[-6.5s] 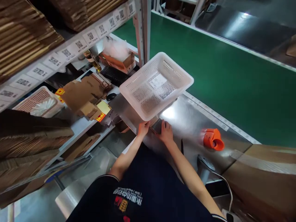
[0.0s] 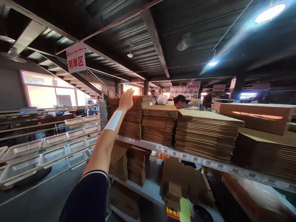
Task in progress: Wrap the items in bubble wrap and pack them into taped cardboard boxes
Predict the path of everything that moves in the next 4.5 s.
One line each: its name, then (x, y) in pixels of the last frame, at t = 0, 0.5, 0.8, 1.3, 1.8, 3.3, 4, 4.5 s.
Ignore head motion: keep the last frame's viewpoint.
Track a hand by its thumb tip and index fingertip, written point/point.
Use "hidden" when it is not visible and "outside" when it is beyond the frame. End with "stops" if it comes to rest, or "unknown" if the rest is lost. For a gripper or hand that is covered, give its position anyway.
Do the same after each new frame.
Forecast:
small cardboard box: (132, 97) (149, 155) outside hidden hidden hidden hidden hidden

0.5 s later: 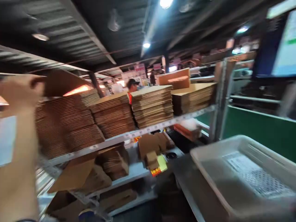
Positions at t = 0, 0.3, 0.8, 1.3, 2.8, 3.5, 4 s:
small cardboard box: (108, 153) (164, 220) outside outside outside outside outside

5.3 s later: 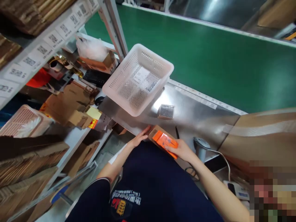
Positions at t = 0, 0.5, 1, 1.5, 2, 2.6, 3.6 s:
small bubble-wrapped item: (166, 112) (166, 112) (166, 112) (166, 112) (166, 112) (166, 110) (163, 134)
orange tape dispenser: (166, 142) (174, 149) (175, 151) (176, 150) (181, 142) (198, 126) (198, 126)
small cardboard box: (159, 135) (163, 138) (158, 136) (159, 136) (156, 131) (148, 132) (156, 129)
left hand: (149, 135)/(153, 126) (156, 140)/(158, 128) (158, 148)/(165, 137) (156, 147)/(168, 142) (164, 147)/(163, 149) (134, 139)/(134, 118) (150, 132)/(156, 123)
right hand: (164, 146)/(167, 148) (176, 156)/(181, 158) (184, 162)/(186, 162) (182, 158)/(186, 159) (184, 148)/(185, 146) (169, 118)/(168, 102) (164, 143)/(164, 124)

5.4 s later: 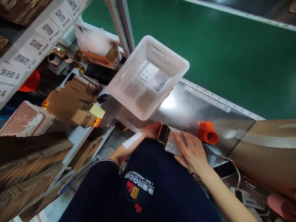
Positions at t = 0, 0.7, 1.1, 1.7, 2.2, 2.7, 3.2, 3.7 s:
small bubble-wrapped item: (174, 142) (174, 142) (195, 132) (192, 131) (192, 132) (185, 131) (185, 131) (182, 130)
small cardboard box: (165, 135) (165, 135) (176, 136) (178, 138) (181, 137) (186, 137) (185, 136) hidden
left hand: (161, 137)/(164, 127) (160, 137)/(164, 127) (172, 141)/(169, 125) (172, 139)/(170, 125) (174, 137)/(172, 125) (173, 137)/(173, 125) (173, 139)/(173, 125) unknown
right hand: (177, 150)/(175, 131) (176, 151)/(177, 131) (186, 135)/(216, 127) (184, 133)/(210, 128) (185, 132)/(209, 128) (177, 131)/(196, 129) (177, 133)/(183, 130) (177, 133)/(186, 129)

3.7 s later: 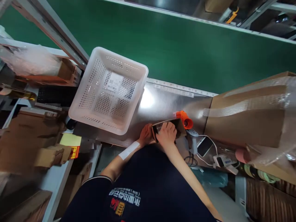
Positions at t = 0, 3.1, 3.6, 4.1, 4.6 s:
small bubble-wrapped item: (162, 128) hidden hidden (159, 112) (159, 112)

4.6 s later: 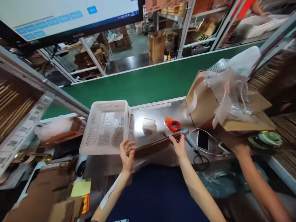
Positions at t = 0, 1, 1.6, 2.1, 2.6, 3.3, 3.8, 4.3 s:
orange tape dispenser: (172, 125) (172, 125) (172, 125) (171, 124) (171, 120) (163, 149) (161, 150) (164, 148)
larger cardboard box: (152, 148) (161, 156) (161, 155) (161, 151) (160, 150) (146, 148) (145, 148) (149, 149)
left hand: (133, 148)/(129, 140) (150, 148)/(145, 138) (149, 169)/(146, 150) (146, 151)/(145, 150) (147, 151)/(144, 144) (141, 145)/(146, 147) (144, 145)/(146, 155) (136, 149)/(139, 153)
right hand: (170, 134)/(174, 133) (167, 150)/(169, 139) (182, 162)/(171, 146) (172, 133)/(172, 131) (170, 123)/(172, 126) (166, 155)/(167, 153) (164, 155)/(165, 154) (163, 153)/(166, 154)

